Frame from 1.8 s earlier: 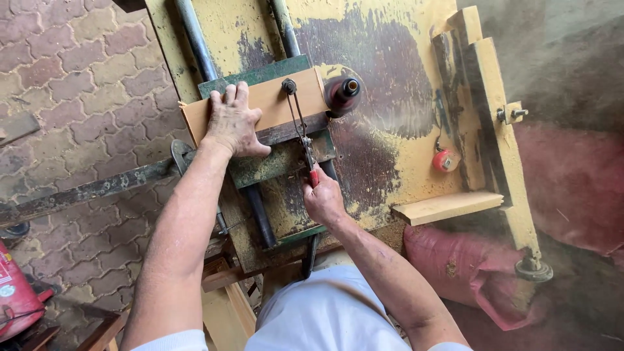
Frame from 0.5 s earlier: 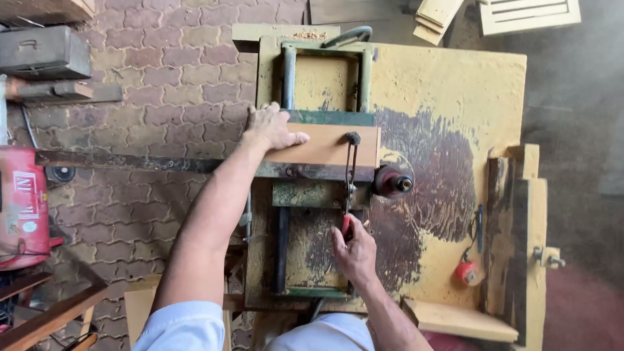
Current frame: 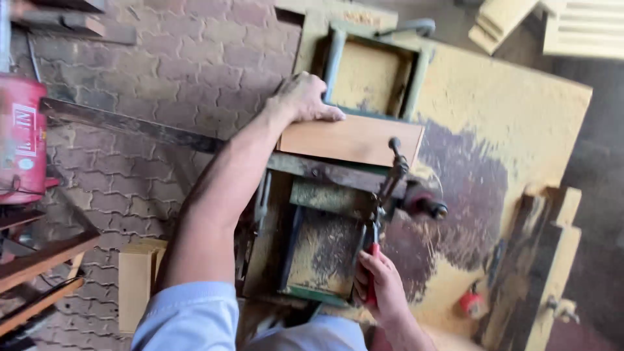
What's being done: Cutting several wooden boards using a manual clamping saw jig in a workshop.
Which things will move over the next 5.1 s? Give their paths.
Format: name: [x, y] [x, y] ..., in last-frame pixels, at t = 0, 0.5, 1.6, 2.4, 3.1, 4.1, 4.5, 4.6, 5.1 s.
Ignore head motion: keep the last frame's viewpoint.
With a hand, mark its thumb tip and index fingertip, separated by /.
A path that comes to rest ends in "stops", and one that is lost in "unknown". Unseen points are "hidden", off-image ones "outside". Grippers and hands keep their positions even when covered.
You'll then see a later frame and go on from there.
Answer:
light wooden board: [351, 139] hidden [96, 279] [114, 207] stops
light wooden board: hidden [148, 293] [148, 293] [153, 277] [145, 287] [100, 288] [56, 290] [115, 257] [383, 154]
green sliding jig carriage with red-handled clamp: [333, 175] [337, 169] [504, 137] [449, 151] [419, 143] [378, 175] [348, 226] [346, 232] [375, 181]
right hand: [364, 246]/[366, 257] [367, 238]/[374, 239] [538, 190]/[538, 208] [488, 222]/[501, 223] [452, 193]/[458, 185] [394, 237]/[398, 247] [357, 293]/[363, 290] [348, 311]/[358, 289] [429, 208]/[438, 198]

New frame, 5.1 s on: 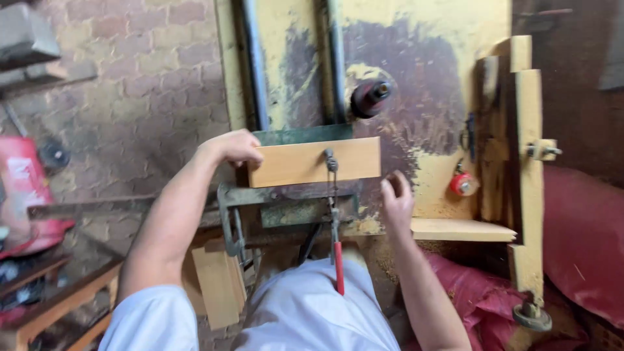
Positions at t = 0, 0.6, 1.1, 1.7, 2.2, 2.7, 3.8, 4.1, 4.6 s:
light wooden board: [312, 162] [321, 150] [307, 160] [305, 146] [297, 130] [295, 124] [293, 121] [291, 117] [293, 115]
green sliding jig carriage with red-handled clamp: [307, 192] [307, 192] [297, 220] [296, 196] [289, 170] [289, 164] stops
left hand: [259, 160]/[252, 159] [272, 149]/[275, 145] [300, 210]/[298, 172] [300, 187]/[298, 157] [292, 175]/[286, 144] [289, 170]/[283, 139] [288, 167]/[282, 136] stops
right hand: [384, 184]/[391, 173] [378, 163]/[378, 150] [314, 243]/[342, 225] [325, 226]/[324, 211] [322, 212]/[322, 206] [320, 207]/[320, 200] [319, 203]/[319, 202] [318, 200]/[319, 197] [319, 199]/[318, 190]

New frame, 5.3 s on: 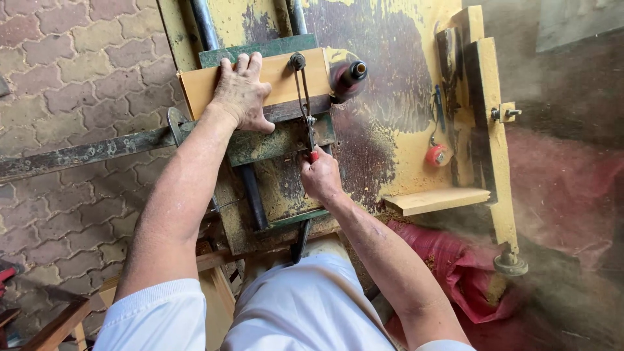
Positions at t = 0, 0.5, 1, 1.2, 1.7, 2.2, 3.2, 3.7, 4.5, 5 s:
light wooden board: [257, 84] [258, 79] [254, 70] [266, 66] [236, 51] [107, 279] [130, 296] stops
light wooden board: hidden hidden hidden hidden hidden [170, 340] [238, 278] [231, 296] [18, 324] [148, 224]
green sliding jig carriage with red-handled clamp: [275, 112] [275, 106] [271, 101] [281, 100] [272, 116] [307, 71] [424, 4] [383, 12] [316, 24] [323, 121]
left hand: [267, 130]/[256, 101] [267, 126]/[254, 96] [268, 107]/[246, 74] [247, 57]/[214, 43] [207, 46]/[174, 51] [80, 345]/outside [233, 333]/[232, 349] [226, 347]/[227, 345] outside [160, 250]/[155, 218]
right hand: [305, 158]/[303, 149] [304, 154]/[303, 146] [299, 146]/[308, 132] [312, 136]/[320, 122] [324, 136]/[332, 141] [341, 125]/[348, 133] [454, 58]/[439, 78] unknown

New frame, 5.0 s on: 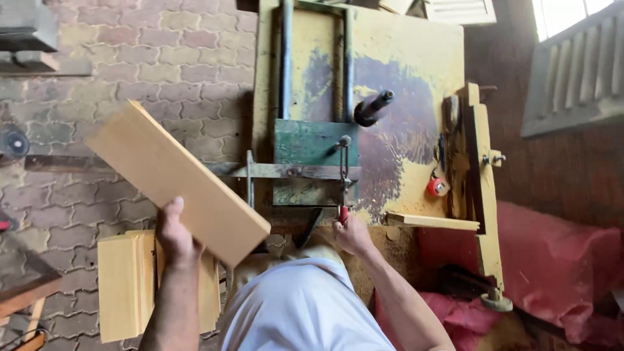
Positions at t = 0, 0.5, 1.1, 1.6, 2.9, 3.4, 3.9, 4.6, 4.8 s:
light wooden board: [180, 183] [293, 145] [318, 149] [310, 153] [305, 132] [300, 126] [299, 122] stops
green sliding jig carriage with red-handled clamp: [316, 171] [311, 189] [311, 189] [311, 189] [309, 169] [302, 163] [303, 158] stops
left hand: [182, 202]/[184, 184] [311, 152]/[303, 154] [301, 119]/[298, 126] [293, 131]/[293, 140] [315, 164]/[312, 141] [310, 154]/[305, 132] [309, 151]/[304, 130] stops
right hand: [337, 222]/[341, 228] [361, 238]/[355, 223] [365, 157]/[366, 155] [358, 154]/[359, 152] [322, 190]/[322, 187] [323, 184]/[323, 173] [321, 180]/[320, 172] [322, 181]/[320, 180] [322, 181]/[320, 181]

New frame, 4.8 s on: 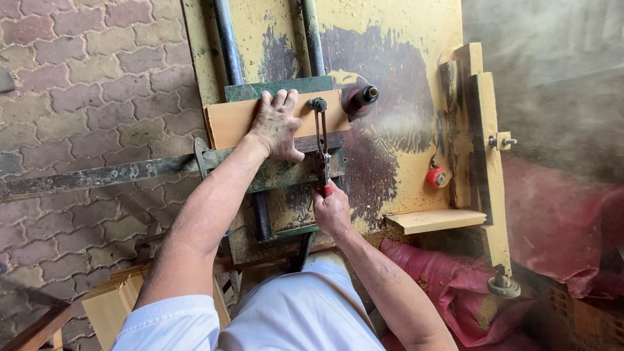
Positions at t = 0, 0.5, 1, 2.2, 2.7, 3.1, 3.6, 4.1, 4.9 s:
light wooden board: [278, 120] [274, 118] [273, 116] [269, 110] [269, 108] [276, 95] [273, 65] [220, 190] [153, 347]
green sliding jig carriage with red-handled clamp: [289, 149] [287, 146] [287, 143] [286, 134] [287, 133] [288, 123] [280, 99] [304, 110] [392, 55]
left hand: [296, 158]/[285, 132] [295, 156]/[285, 128] [295, 155]/[284, 127] [293, 149]/[282, 120] [291, 145]/[280, 117] [283, 117]/[260, 95] [244, 73]/[210, 82] unknown
right hand: [319, 192]/[317, 190] [316, 188]/[314, 188] [317, 186]/[316, 183] [314, 179]/[313, 173] [313, 176]/[312, 170] [314, 176]/[322, 159] [331, 161]/[331, 167] [349, 166]/[354, 166] [431, 91]/[443, 83]

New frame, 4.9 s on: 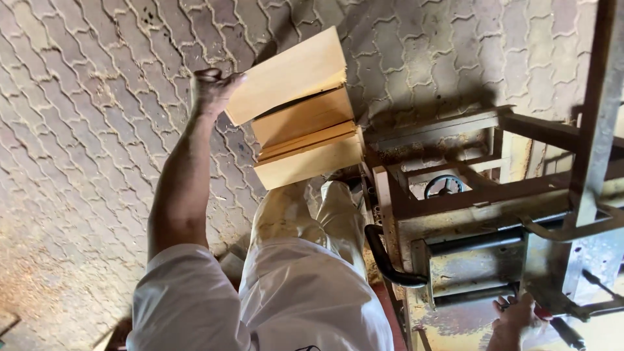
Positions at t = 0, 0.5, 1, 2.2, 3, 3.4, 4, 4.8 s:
light wooden board: [285, 75] [282, 61] stops
light wooden board: [302, 117] [300, 119] [297, 119] [303, 115] [304, 110] [304, 101] [300, 101] [479, 63]
green sliding jig carriage with red-handled clamp: [565, 263] [558, 289] [544, 291] [548, 268] [548, 251] [549, 237] [586, 230] [579, 232]
left hand: [239, 76]/[224, 85] [258, 135]/[251, 137] [257, 130]/[247, 134] [264, 136]/[258, 139] [264, 132]/[244, 130] [264, 131]/[245, 132] [377, 99]/[381, 71] [535, 8]/outside
right hand: [528, 294]/[531, 299] [514, 320]/[506, 323] [498, 322]/[498, 321] [551, 294]/[550, 298] [535, 285]/[536, 287] [532, 273]/[537, 276] [553, 287]/[554, 289] [534, 265]/[528, 271]

